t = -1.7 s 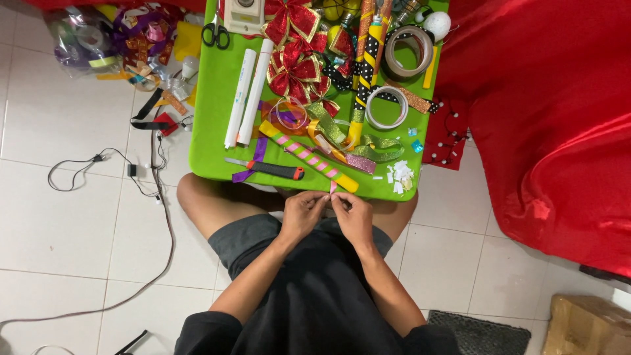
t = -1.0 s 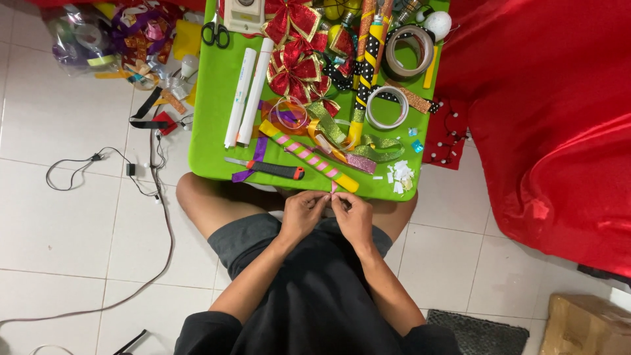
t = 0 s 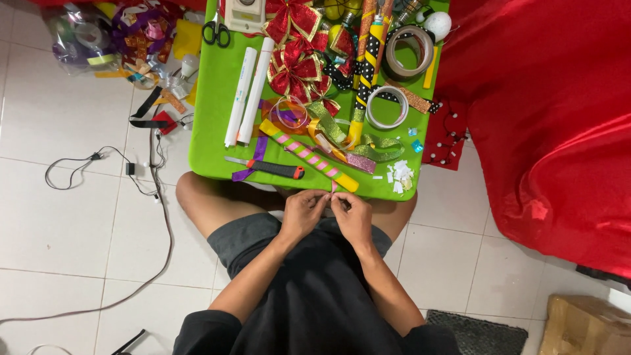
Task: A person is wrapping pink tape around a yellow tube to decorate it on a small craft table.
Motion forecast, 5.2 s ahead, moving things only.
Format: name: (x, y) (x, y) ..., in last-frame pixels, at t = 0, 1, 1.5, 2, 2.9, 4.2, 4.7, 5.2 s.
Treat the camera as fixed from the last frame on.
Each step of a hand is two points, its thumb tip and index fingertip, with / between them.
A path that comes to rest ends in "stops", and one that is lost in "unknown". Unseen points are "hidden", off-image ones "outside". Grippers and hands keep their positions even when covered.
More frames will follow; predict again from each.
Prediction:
yellow tube wrapped with pink tape: (309, 156) (309, 156) (309, 156) (309, 156) (309, 156) (317, 144) (344, 144) (349, 164)
left hand: (327, 195)/(329, 194) (327, 196)/(329, 195) (326, 196)/(328, 195) (326, 197)/(328, 195) (327, 196)/(328, 195) (327, 184)/(326, 184) (344, 193)/(346, 178) (371, 173)/(379, 157)
right hand: (334, 200)/(334, 197) (333, 199)/(333, 197) (332, 199)/(332, 197) (332, 199)/(332, 197) (333, 200)/(332, 197) (347, 174)/(353, 163) (382, 170)/(386, 156) (392, 166)/(392, 151)

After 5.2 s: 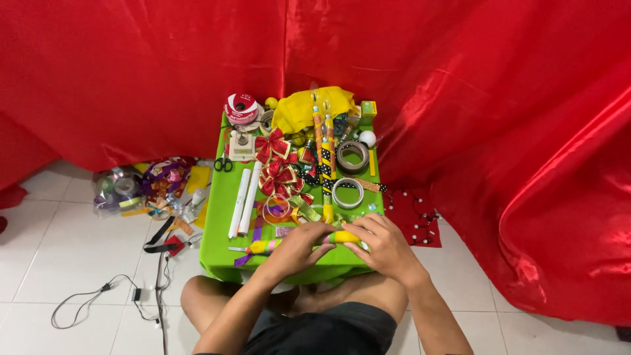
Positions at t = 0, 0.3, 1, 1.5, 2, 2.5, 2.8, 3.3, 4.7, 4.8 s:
yellow tube wrapped with pink tape: (304, 242) (311, 238) (309, 240) (313, 220) (327, 210) (330, 192) (334, 183) (327, 180) (333, 174) (331, 171)
left hand: (330, 246)/(336, 231) (326, 225)/(327, 213) (318, 221)/(322, 209) (331, 209)/(329, 201) (348, 205)/(344, 184) (357, 186)/(356, 176) (358, 180)/(357, 173) (353, 179)/(355, 172) (347, 176)/(349, 163) (349, 168)/(351, 160)
right hand: (346, 240)/(344, 226) (342, 235)/(346, 207) (340, 220)/(339, 220) (359, 209)/(359, 205) (364, 193)/(364, 192) (366, 178)/(362, 180) (372, 171)/(370, 172) (363, 175)/(366, 169) (366, 165)/(366, 155) (366, 164)/(364, 155)

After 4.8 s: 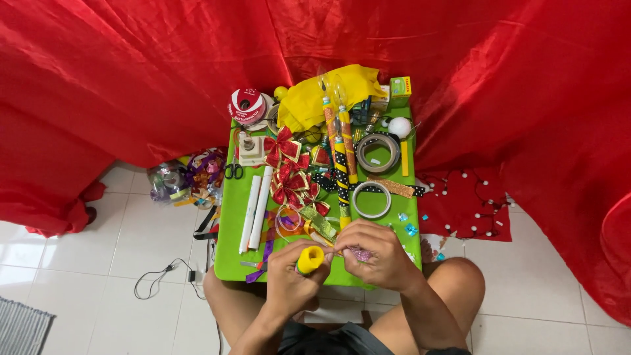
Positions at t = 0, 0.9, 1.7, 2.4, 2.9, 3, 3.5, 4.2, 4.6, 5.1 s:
yellow tube wrapped with pink tape: (310, 266) (303, 262) (300, 261) (297, 262) (298, 265) (295, 264) (292, 264) (304, 279) stops
left hand: (330, 260)/(330, 252) (326, 258)/(328, 249) (325, 255)/(324, 248) (323, 257)/(323, 251) (324, 258)/(323, 252) (321, 257)/(320, 251) (315, 256)/(316, 251) (323, 269)/(321, 265) (328, 277)/(328, 271) (322, 274)/(319, 268)
right hand: (345, 256)/(339, 250) (335, 254)/(342, 240) (336, 252)/(344, 242) (332, 250)/(347, 238) (330, 251)/(343, 239) (330, 250)/(346, 236) (330, 253)/(338, 231) (339, 257)/(345, 246) (338, 258)/(338, 249) (330, 261)/(335, 255)

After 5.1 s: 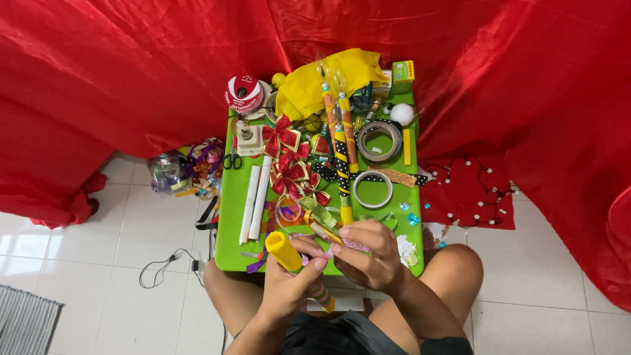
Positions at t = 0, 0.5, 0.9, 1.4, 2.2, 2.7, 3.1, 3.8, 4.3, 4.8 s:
left hand: (323, 264)/(320, 258) (325, 265)/(323, 257) (326, 264)/(323, 257) (327, 264)/(324, 257) (328, 265)/(324, 259) (336, 264)/(332, 258) (336, 264)/(328, 248) (331, 261)/(329, 256) (328, 256)/(327, 252) (329, 254)/(327, 249)
right hand: (331, 251)/(335, 245) (335, 247)/(338, 245) (331, 251)/(335, 248) (330, 258)/(334, 251) (345, 261)/(337, 230) (341, 257)/(353, 231) (340, 256)/(353, 243) (336, 258)/(338, 250) (334, 251)/(334, 244) (334, 250)/(331, 244)

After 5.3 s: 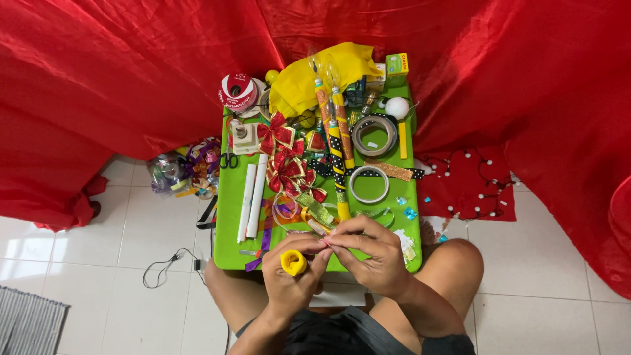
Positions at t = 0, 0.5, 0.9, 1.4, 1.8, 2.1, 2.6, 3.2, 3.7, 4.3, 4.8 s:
yellow tube wrapped with pink tape: (295, 267) (295, 267) (296, 264) (300, 268) (303, 270) (305, 272) (307, 273) (309, 270) (312, 268) (300, 256) (301, 257)

